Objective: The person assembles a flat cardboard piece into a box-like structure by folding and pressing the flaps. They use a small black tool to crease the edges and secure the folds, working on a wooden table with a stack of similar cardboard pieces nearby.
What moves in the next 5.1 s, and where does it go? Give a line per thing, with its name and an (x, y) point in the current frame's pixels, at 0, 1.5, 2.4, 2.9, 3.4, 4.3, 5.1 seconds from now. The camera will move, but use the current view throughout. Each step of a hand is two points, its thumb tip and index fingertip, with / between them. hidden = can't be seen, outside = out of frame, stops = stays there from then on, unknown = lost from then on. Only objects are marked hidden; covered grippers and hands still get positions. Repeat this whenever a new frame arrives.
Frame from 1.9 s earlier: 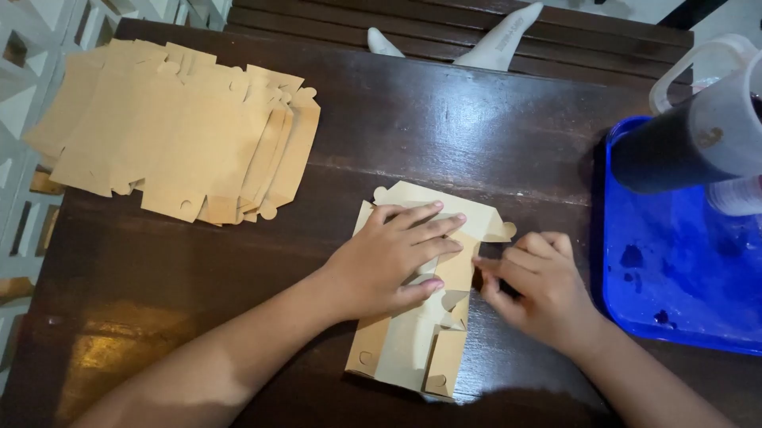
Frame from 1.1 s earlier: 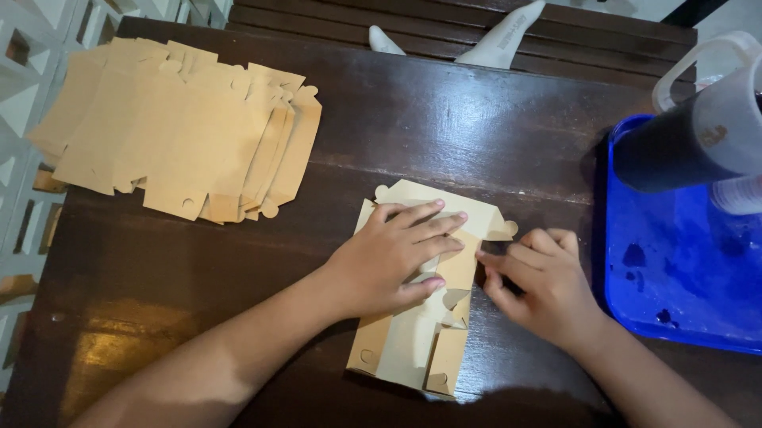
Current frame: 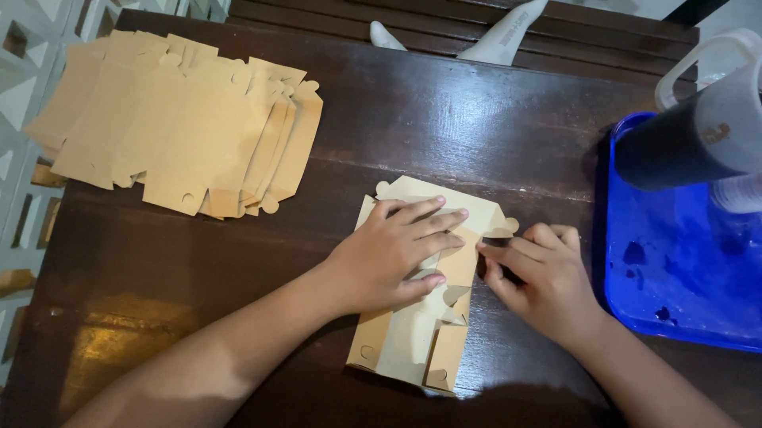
right hand: (486, 261)/(484, 259) (465, 262)/(506, 190) (456, 299)/(490, 209) (473, 261)/(493, 204) (466, 272)/(491, 210) (468, 272)/(493, 210) (475, 266)/(491, 212)

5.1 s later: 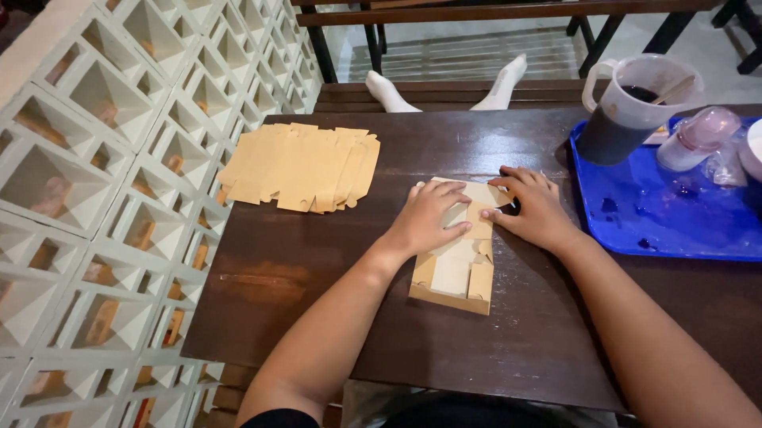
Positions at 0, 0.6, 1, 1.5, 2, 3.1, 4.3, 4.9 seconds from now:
partly folded brown cardboard box: (456, 245) (455, 244) (455, 244) (455, 244) (454, 242) (468, 231) (458, 207) (466, 200)
left hand: (466, 227)/(469, 204) (465, 227)/(469, 204) (465, 227)/(469, 203) (454, 210)/(448, 177) (413, 199)/(408, 191) (440, 219)/(449, 203) (455, 225)/(423, 213) (449, 218)/(449, 200)
right hand: (484, 216)/(488, 183) (481, 218)/(488, 182) (477, 232)/(484, 184) (486, 207)/(488, 183) (487, 203)/(488, 183) (514, 182)/(520, 167) (495, 213)/(494, 206) (465, 236)/(467, 216)

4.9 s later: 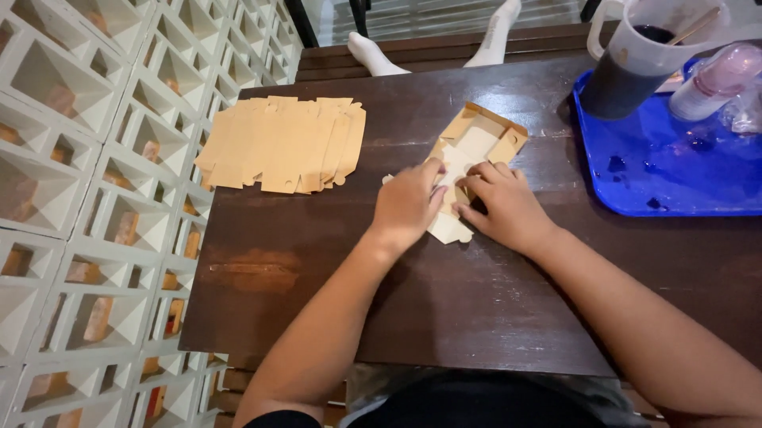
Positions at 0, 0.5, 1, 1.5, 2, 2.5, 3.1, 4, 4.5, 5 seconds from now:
partly folded brown cardboard box: (461, 170) (443, 161) (434, 172) stops
left hand: (443, 191)/(442, 172) (458, 203)/(443, 166) (451, 203)/(450, 174) (454, 197)/(458, 178) (457, 198)/(457, 172) (456, 194)/(458, 165) stops
right hand: (462, 210)/(463, 188) (479, 186)/(481, 186) (469, 200)/(469, 178) (457, 214)/(469, 184) (453, 207)/(467, 170) (459, 219)/(470, 192) (460, 213)/(470, 183) (461, 210)/(471, 184) (455, 205)/(465, 173) (456, 217)/(469, 192)

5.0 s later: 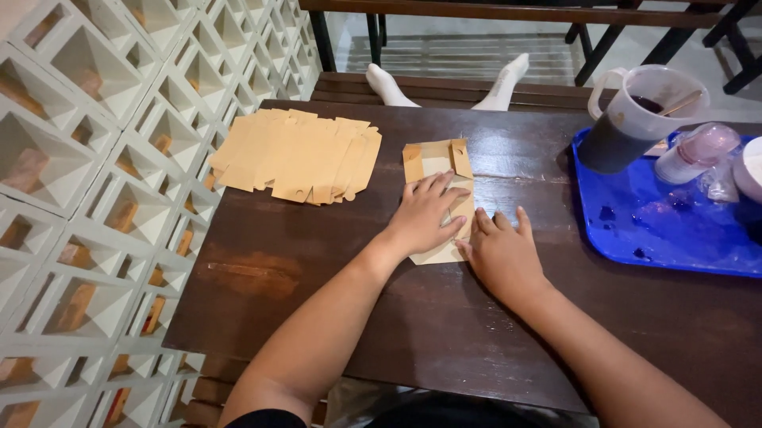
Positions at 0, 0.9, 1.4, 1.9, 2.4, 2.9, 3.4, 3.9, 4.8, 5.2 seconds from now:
right hand: (460, 243)/(474, 221) (459, 243)/(476, 222) (463, 234)/(475, 208) (463, 238)/(475, 214) (462, 242)/(478, 217) (459, 233)/(472, 203) (464, 252)/(477, 223) (461, 236)/(471, 204) (464, 237)/(469, 205) (472, 260)/(477, 231)

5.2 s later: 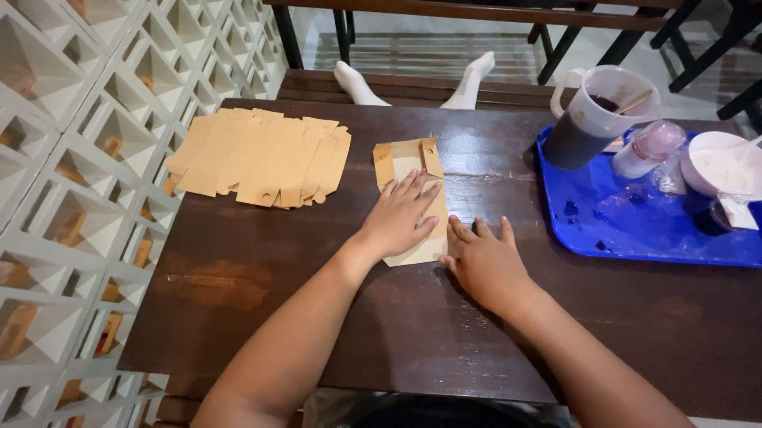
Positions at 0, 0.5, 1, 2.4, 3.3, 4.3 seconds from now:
left hand: (437, 221)/(440, 189) (437, 221)/(440, 188) (439, 222)/(440, 187) (440, 221)/(451, 207) (447, 241)/(452, 206) (449, 241)/(453, 205)
right hand: (444, 259)/(449, 230) (439, 234)/(442, 204) (441, 257)/(447, 227) (464, 232)/(453, 220) (465, 265)/(459, 254) (466, 261)/(458, 253)

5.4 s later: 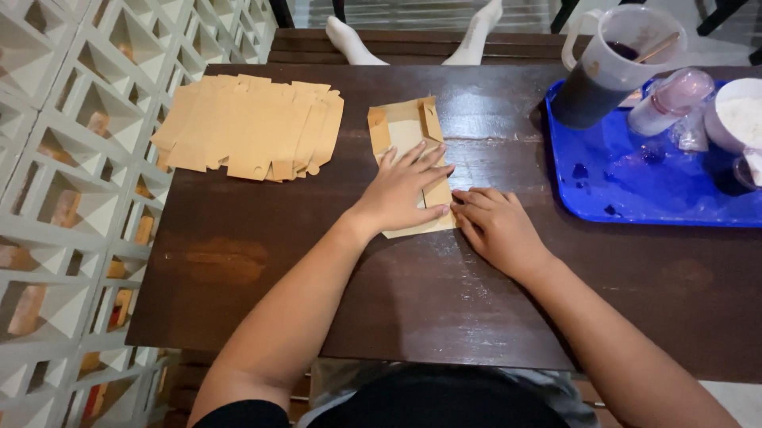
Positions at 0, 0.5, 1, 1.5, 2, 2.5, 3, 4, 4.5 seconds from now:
right hand: (459, 219)/(455, 215) (460, 224)/(453, 216) (467, 234)/(452, 221) (453, 236)/(446, 205) (462, 250)/(454, 223) (466, 237)/(449, 212) (462, 241)/(456, 233) (459, 230)/(461, 230) (461, 227)/(463, 227)

